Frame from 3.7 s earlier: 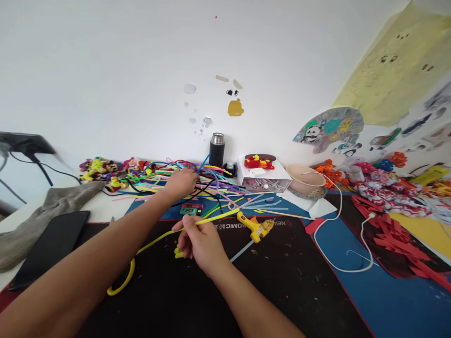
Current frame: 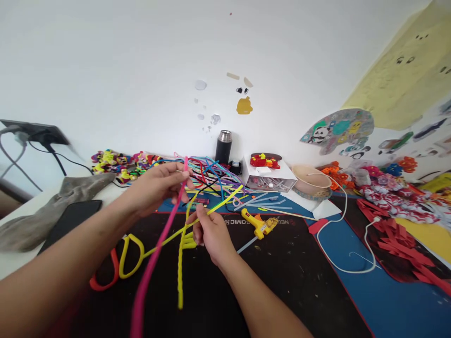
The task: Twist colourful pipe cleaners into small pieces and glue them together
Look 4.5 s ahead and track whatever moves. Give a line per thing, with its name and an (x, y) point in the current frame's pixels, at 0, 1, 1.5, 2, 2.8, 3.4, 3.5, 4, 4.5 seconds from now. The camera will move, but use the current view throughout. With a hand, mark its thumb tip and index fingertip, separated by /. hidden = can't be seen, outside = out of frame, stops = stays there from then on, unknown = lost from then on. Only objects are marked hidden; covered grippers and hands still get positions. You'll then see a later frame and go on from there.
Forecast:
smooth yellow pipe cleaner: (197, 220) (196, 222) (180, 215) (163, 208) (178, 213) (183, 170) (194, 173) stops
crinkled yellow pipe cleaner: (181, 246) (197, 247) (178, 236) (155, 224) (176, 235) (177, 239) (180, 243) (177, 245) (180, 229)
pink pipe cleaner: (166, 230) (187, 246) (181, 244) (179, 241) (183, 238) (180, 235) (181, 235) (184, 229) (184, 226)
left hand: (197, 173)/(187, 179) (184, 231)/(183, 241) unknown
right hand: (198, 201)/(187, 224) (194, 203)/(184, 225) (206, 196)/(197, 212) (201, 201)/(191, 213) (189, 210)/(188, 219) (195, 204)/(189, 217) (195, 203)/(190, 216) (193, 204)/(189, 216) (188, 208)/(185, 221)

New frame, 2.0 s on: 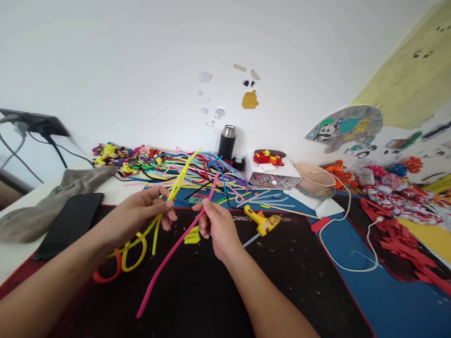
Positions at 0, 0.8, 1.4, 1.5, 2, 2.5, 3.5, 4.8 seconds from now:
smooth yellow pipe cleaner: (166, 203) (180, 208) (186, 165) (196, 168) stops
crinkled yellow pipe cleaner: (159, 219) (180, 230) (181, 234) (184, 238) (181, 240) (183, 224) (169, 205) (185, 212)
pink pipe cleaner: (183, 237) (187, 233) (184, 230) (186, 230) (187, 225) (186, 221) (171, 246) (167, 248)
left hand: (181, 203)/(171, 204) (190, 208)/(185, 219) (199, 187)/(198, 190) (195, 206)/(194, 215) (190, 230)/(191, 233) (187, 227)/(186, 241) (173, 207)/(177, 215) (154, 194)/(156, 188)
right hand: (205, 196)/(195, 209) (193, 205)/(191, 214) (199, 200)/(193, 212) (199, 199)/(194, 212) (197, 200)/(193, 211) (192, 203)/(188, 216) (189, 209)/(187, 223) (200, 200)/(194, 207)

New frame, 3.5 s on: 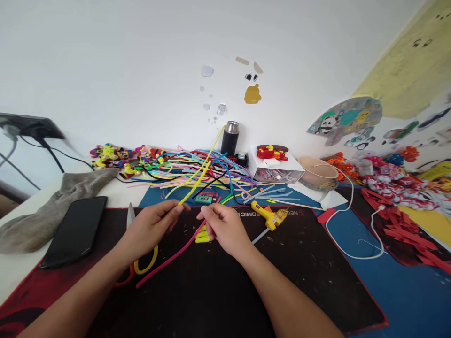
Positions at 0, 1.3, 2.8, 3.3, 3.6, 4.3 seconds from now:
crinkled yellow pipe cleaner: (179, 205) (197, 210) (181, 237) (182, 236) (179, 237) (186, 252)
left hand: (185, 205)/(187, 214) (164, 194)/(165, 187) (188, 212)/(194, 214) (190, 216)/(192, 222) (189, 220)/(186, 225) (204, 240)/(198, 248)
right hand: (201, 207)/(198, 221) (212, 198)/(205, 205) (176, 235)/(183, 252) (177, 235)/(183, 251) (181, 227)/(187, 242) (191, 218)/(186, 225)

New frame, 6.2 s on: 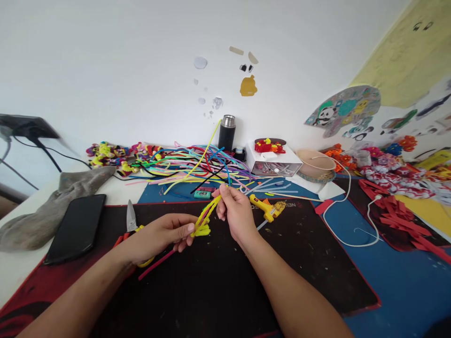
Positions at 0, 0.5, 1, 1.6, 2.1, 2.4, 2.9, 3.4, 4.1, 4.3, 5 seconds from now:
crinkled yellow pipe cleaner: (206, 212) (206, 214) (206, 212) (207, 214) (208, 206) (209, 201) (206, 195) (203, 201) (204, 202) (204, 204) (196, 203)
left hand: (200, 225)/(202, 234) (200, 230)/(201, 244) (201, 230)/(195, 241) (199, 233)/(190, 243) (198, 218)/(189, 231) (197, 216)/(190, 228) (188, 205)/(178, 223) (187, 212)/(173, 227) (189, 208)/(190, 205) (195, 210)/(193, 214) (183, 206)/(183, 201)
right hand: (221, 183)/(214, 196) (221, 183)/(213, 196) (221, 183)/(213, 196) (221, 185)/(214, 200) (227, 181)/(218, 194) (229, 180)/(218, 189) (209, 192)/(203, 199) (205, 196)/(197, 199) (204, 196)/(198, 203) (202, 197)/(196, 203) (201, 199)/(197, 204)

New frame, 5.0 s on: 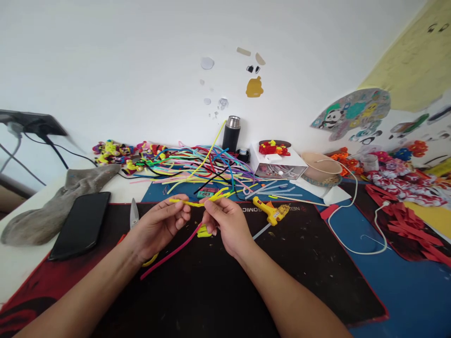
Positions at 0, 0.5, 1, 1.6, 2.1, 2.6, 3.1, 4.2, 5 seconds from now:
crinkled yellow pipe cleaner: (199, 204) (195, 210) (190, 215) (191, 221) (189, 224) (187, 222) (189, 214) stops
left hand: (187, 206)/(187, 202) (191, 206)/(193, 212) (192, 208)/(191, 216) (193, 215)/(191, 226) (190, 215)/(197, 217) (190, 213)/(191, 217) (194, 208)/(190, 212) (190, 205)/(191, 206) (191, 205)/(191, 206)
right hand: (205, 200)/(200, 205) (197, 208)/(195, 217) (190, 216)/(195, 229) (184, 229)/(190, 236) (185, 232)/(190, 241) (186, 221)/(190, 235) (186, 221)/(190, 218) (184, 226)/(193, 230) (188, 223)/(193, 227)

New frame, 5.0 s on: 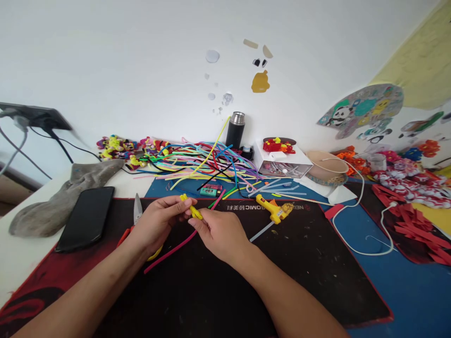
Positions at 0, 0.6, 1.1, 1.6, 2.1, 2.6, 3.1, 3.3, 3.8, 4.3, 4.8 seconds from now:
left hand: (194, 202)/(194, 202) (194, 202)/(193, 203) (196, 203)/(195, 203) (197, 205)/(195, 204) (191, 202)/(193, 203) (194, 201)/(192, 205) (193, 200)/(192, 205) (188, 197)/(192, 202) (194, 205)/(197, 205) (193, 200)/(191, 204) (198, 209)/(196, 215)
right hand: (191, 219)/(196, 223) (192, 218)/(198, 228) (190, 222)/(197, 224) (192, 218)/(200, 227) (191, 214)/(191, 236) (192, 210)/(190, 232) (194, 212)/(191, 229) (191, 211)/(190, 231) (194, 209)/(193, 230) (194, 211)/(196, 219) (199, 207)/(202, 214)

